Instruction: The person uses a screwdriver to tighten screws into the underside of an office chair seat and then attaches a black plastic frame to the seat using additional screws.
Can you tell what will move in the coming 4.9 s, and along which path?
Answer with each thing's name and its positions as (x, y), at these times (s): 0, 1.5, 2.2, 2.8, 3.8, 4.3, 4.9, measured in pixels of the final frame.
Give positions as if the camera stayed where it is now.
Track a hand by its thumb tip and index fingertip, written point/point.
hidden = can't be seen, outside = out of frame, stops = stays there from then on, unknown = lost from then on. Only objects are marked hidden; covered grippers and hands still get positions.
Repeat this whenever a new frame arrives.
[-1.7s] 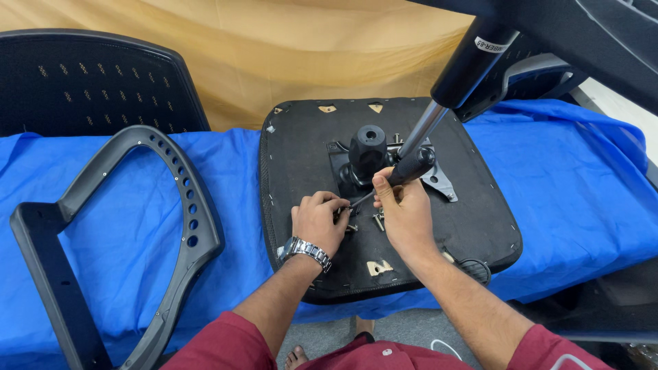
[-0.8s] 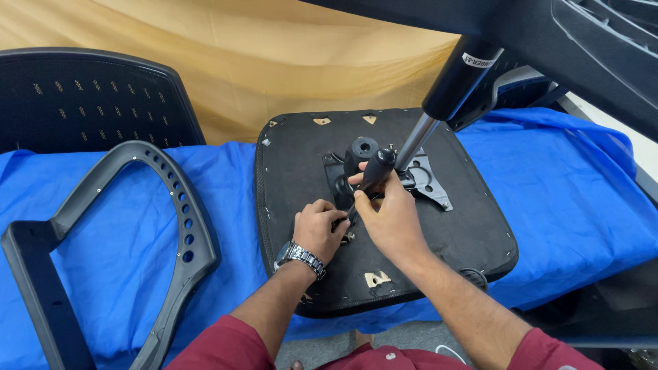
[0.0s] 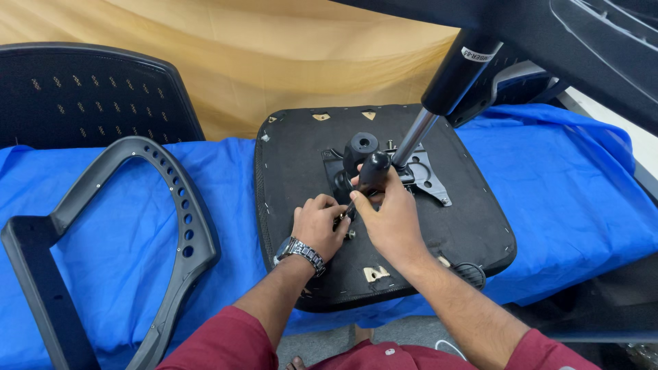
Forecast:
black-handled screwdriver: (369, 179) (368, 171) (373, 173) (371, 169) (371, 190) (365, 192) (386, 185)
right hand: (353, 194)/(362, 172) (354, 188)/(365, 171) (355, 190)/(361, 163) (351, 191)/(359, 171) (341, 206)/(357, 193) (345, 208)/(348, 205) (368, 205)/(365, 192)

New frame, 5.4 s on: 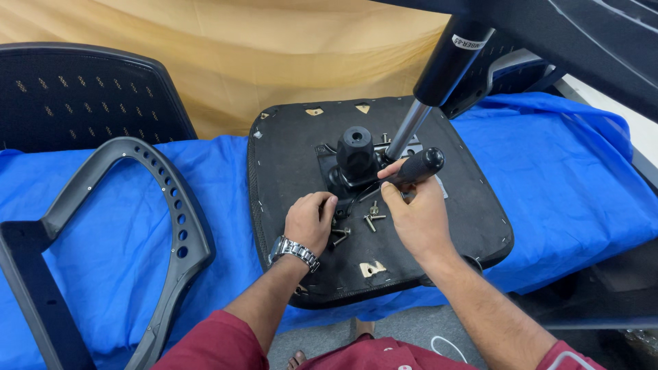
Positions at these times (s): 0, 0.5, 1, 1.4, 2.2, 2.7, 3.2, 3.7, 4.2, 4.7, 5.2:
black-handled screwdriver: (409, 172) (457, 181) (526, 200) (494, 196) (475, 205) (504, 183) (531, 153) (509, 158) (495, 159) (499, 159) (493, 159)
silver screw with washer: hidden hidden hidden hidden hidden hidden (434, 194) (459, 193) stops
left hand: (334, 198)/(332, 200) (327, 218)/(326, 208) (317, 223)/(323, 207) (427, 300)/(436, 255) (439, 256)/(442, 230) (486, 213)/(483, 205) (437, 203)/(427, 191) (442, 197)/(438, 193) (441, 199)/(437, 195) (435, 199)/(432, 193) (432, 201)/(434, 186)
right hand: (382, 186)/(383, 175) (428, 192)/(435, 178) (490, 196)/(504, 190) (483, 200)/(495, 193) (470, 215)/(480, 198) (493, 189)/(505, 192) (511, 158)/(508, 157) (494, 166)/(491, 163) (484, 171)/(481, 166) (486, 171)/(481, 166) (486, 176)/(481, 154)

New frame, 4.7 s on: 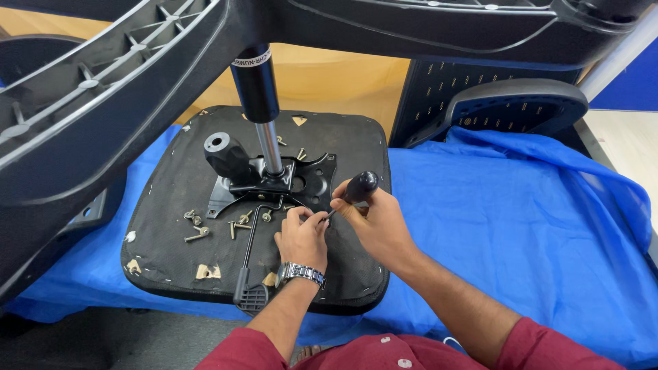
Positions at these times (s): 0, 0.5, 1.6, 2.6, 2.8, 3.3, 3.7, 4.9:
black-handled screwdriver: (356, 192) (347, 191) (335, 183) (329, 177) (326, 183) (327, 182) (320, 189) (329, 179)
left hand: (326, 224)/(326, 217) (319, 226)/(322, 210) (324, 227)/(322, 219) (321, 229)/(315, 220) (323, 231)/(315, 221) (323, 230)/(316, 222) (323, 232)/(314, 227) (324, 231)/(318, 222)
right hand: (334, 203)/(337, 197) (333, 208)/(336, 184) (323, 207)/(322, 189) (317, 197)/(317, 174) (308, 204)/(319, 186) (311, 204)/(320, 186) (306, 212)/(314, 194) (317, 199)/(327, 173)

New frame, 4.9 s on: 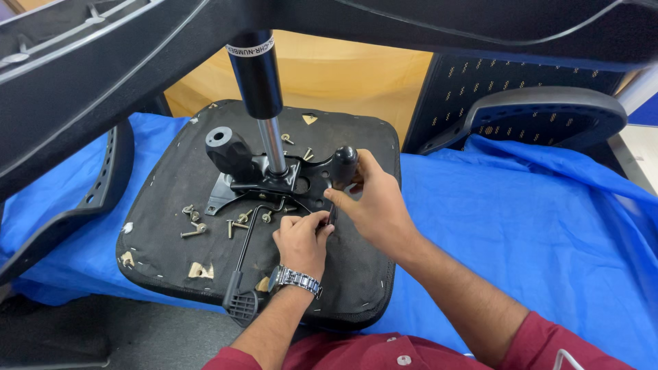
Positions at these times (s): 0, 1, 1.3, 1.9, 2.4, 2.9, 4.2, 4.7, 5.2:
black-handled screwdriver: (342, 173) (347, 177) (346, 199) (354, 181) (351, 174) (350, 184) (352, 184) (348, 195) (349, 187)
right hand: (327, 192)/(341, 166) (335, 204)/(335, 169) (326, 218)/(329, 198) (333, 206)/(344, 182) (330, 201)/(344, 184) (324, 209)/(337, 193) (325, 207)/(340, 187) (319, 214)/(332, 199) (323, 201)/(337, 189)

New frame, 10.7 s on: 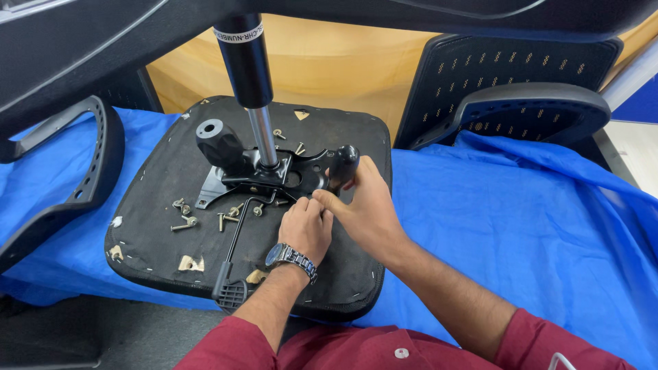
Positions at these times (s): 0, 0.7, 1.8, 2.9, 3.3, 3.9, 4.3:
right hand: (318, 194)/(331, 172) (325, 191)/(340, 170) (326, 192)/(332, 168) (322, 188)/(333, 165) (323, 191)/(329, 159) (325, 193)/(327, 159) (322, 195)/(325, 168)

